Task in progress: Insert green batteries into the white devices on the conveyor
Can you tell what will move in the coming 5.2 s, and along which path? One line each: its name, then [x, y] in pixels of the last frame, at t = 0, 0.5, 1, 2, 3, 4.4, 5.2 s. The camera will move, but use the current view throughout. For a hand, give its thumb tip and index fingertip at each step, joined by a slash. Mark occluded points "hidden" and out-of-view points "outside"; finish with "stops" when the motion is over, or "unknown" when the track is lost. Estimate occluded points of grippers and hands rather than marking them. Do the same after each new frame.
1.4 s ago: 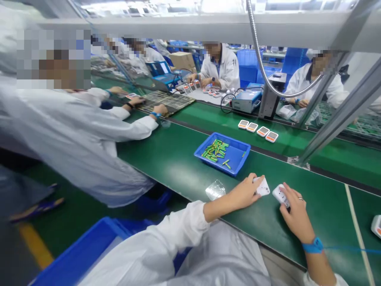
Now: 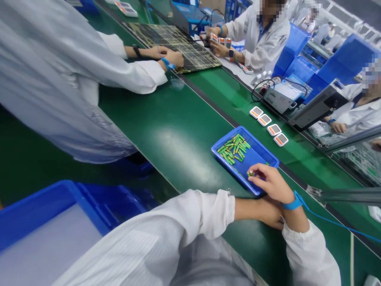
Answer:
white device with orange trim: [278, 204] [276, 202] [273, 201] [274, 204] [284, 211] [379, 276] [379, 276]
white device with orange trim: [376, 213] [376, 213] [376, 213] [376, 213] hidden hidden [289, 220]
pair of green batteries: [251, 172] [293, 207] [285, 204] [286, 210] [296, 216] hidden hidden
right hand: [250, 177]/[248, 175] [292, 207]/[290, 204] [284, 212]/[278, 207] [289, 207]/[288, 205] [289, 216]/[291, 203] [306, 221]/[303, 212] [296, 213]/[290, 203]

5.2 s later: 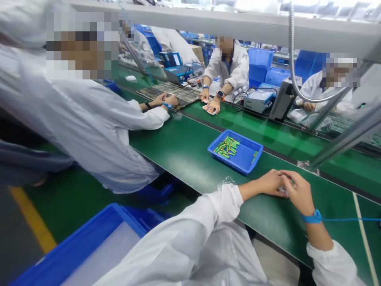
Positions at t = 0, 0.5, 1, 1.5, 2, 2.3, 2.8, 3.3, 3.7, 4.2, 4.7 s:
white device with orange trim: [282, 188] [281, 189] [279, 189] [277, 178] [277, 180] stops
pair of green batteries: hidden hidden [259, 155] [290, 176] [289, 175] [288, 174] [284, 174] [285, 172] [284, 173] [283, 176] [281, 173]
right hand: [281, 177]/[277, 173] [233, 153]/[233, 150] [259, 157]/[259, 156] [288, 178]/[287, 177] [289, 178]/[287, 177] [287, 176]/[284, 172] [282, 176]/[280, 174] [284, 172]/[281, 171] [282, 173]/[279, 171] [283, 177]/[280, 174] [281, 183]/[278, 177]

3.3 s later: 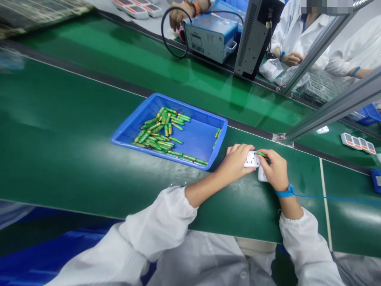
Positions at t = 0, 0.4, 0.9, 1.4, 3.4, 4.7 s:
white device with orange trim: [251, 159] [251, 158] [252, 159] [252, 159] [346, 183] [346, 183]
white device with orange trim: [323, 129] [323, 129] [323, 129] [323, 129] [284, 114] [251, 178]
white device with orange trim: hidden [378, 157] [378, 157] [378, 157] [344, 145] hidden
left hand: [253, 167]/[254, 151] [253, 167]/[254, 152] [254, 167]/[254, 152] [255, 167]/[254, 151] [273, 119]/[273, 115] [258, 177]/[266, 167]
right hand: [260, 155]/[256, 153] [258, 156]/[253, 153] [259, 161]/[255, 156] [257, 170]/[253, 161] [334, 146]/[342, 143] [200, 136]/[198, 126]

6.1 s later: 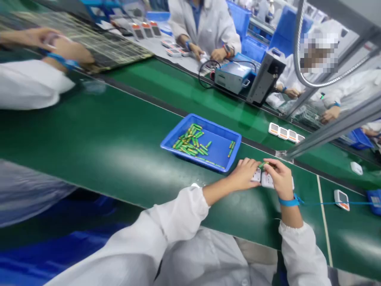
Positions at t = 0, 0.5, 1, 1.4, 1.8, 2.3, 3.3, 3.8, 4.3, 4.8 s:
white device with orange trim: [256, 175] [260, 174] [262, 174] [260, 174] [259, 174] [281, 178] [340, 202] hidden hidden hidden
pair of green batteries: [263, 165] [259, 176] [262, 177] [259, 174] [258, 174] [266, 177] hidden hidden hidden hidden
pair of green batteries: hidden hidden hidden hidden hidden hidden hidden [203, 147] [264, 164] [272, 177]
left hand: [258, 184]/[260, 166] [254, 182]/[260, 165] [255, 183]/[260, 166] [255, 183]/[260, 165] [255, 183]/[259, 167] [261, 183]/[269, 171] unknown
right hand: [263, 165]/[262, 161] [260, 179]/[256, 176] [264, 180]/[258, 171] [263, 173]/[263, 173] [261, 178]/[254, 171] [263, 180]/[260, 172] [214, 147]/[211, 143] [206, 149]/[202, 149] [262, 161]/[263, 161] [271, 178]/[269, 175]

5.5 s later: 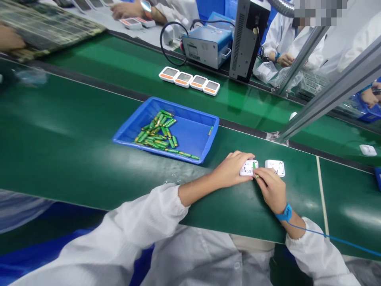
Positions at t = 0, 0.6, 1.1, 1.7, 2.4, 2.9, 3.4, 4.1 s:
white device with orange trim: [249, 168] [250, 171] [250, 171] [252, 170] [332, 180] [339, 183] hidden hidden
white device with orange trim: [293, 116] [293, 116] [293, 116] [293, 116] [293, 116] [261, 106] [271, 159] [249, 189]
white device with orange trim: [368, 150] [368, 150] [368, 150] [368, 150] [368, 150] [343, 135] [338, 140] [323, 214]
left hand: [252, 178]/[255, 159] [252, 182]/[257, 162] [252, 182]/[256, 162] [253, 181]/[258, 163] [254, 139]/[261, 126] [252, 114]/[259, 105] [245, 166]/[258, 154] [240, 181]/[247, 164]
right hand: [256, 176]/[250, 172] [262, 172]/[259, 165] [260, 172]/[259, 167] [259, 178]/[259, 166] [333, 191]/[331, 180] [320, 138]/[331, 135] [314, 139]/[326, 135] [309, 184]/[303, 173]

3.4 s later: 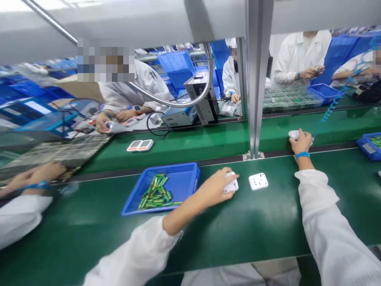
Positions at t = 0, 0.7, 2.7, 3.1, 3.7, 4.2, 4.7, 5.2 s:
white device with orange trim: [231, 182] [227, 207] hidden hidden [214, 188] stops
white device with orange trim: [295, 136] [286, 198] hidden [256, 181] stops
pair of green batteries: hidden hidden [158, 184] [197, 182] [226, 183] [227, 182] [223, 182] [222, 184]
left hand: [230, 192]/[238, 176] [232, 208]/[232, 189] unknown
right hand: [290, 138]/[298, 130] [292, 184]/[285, 175] [158, 190]/[159, 188] [193, 185]/[196, 179] [224, 185]/[226, 183] [225, 184]/[227, 180] [220, 184]/[221, 182] [225, 189]/[222, 187]

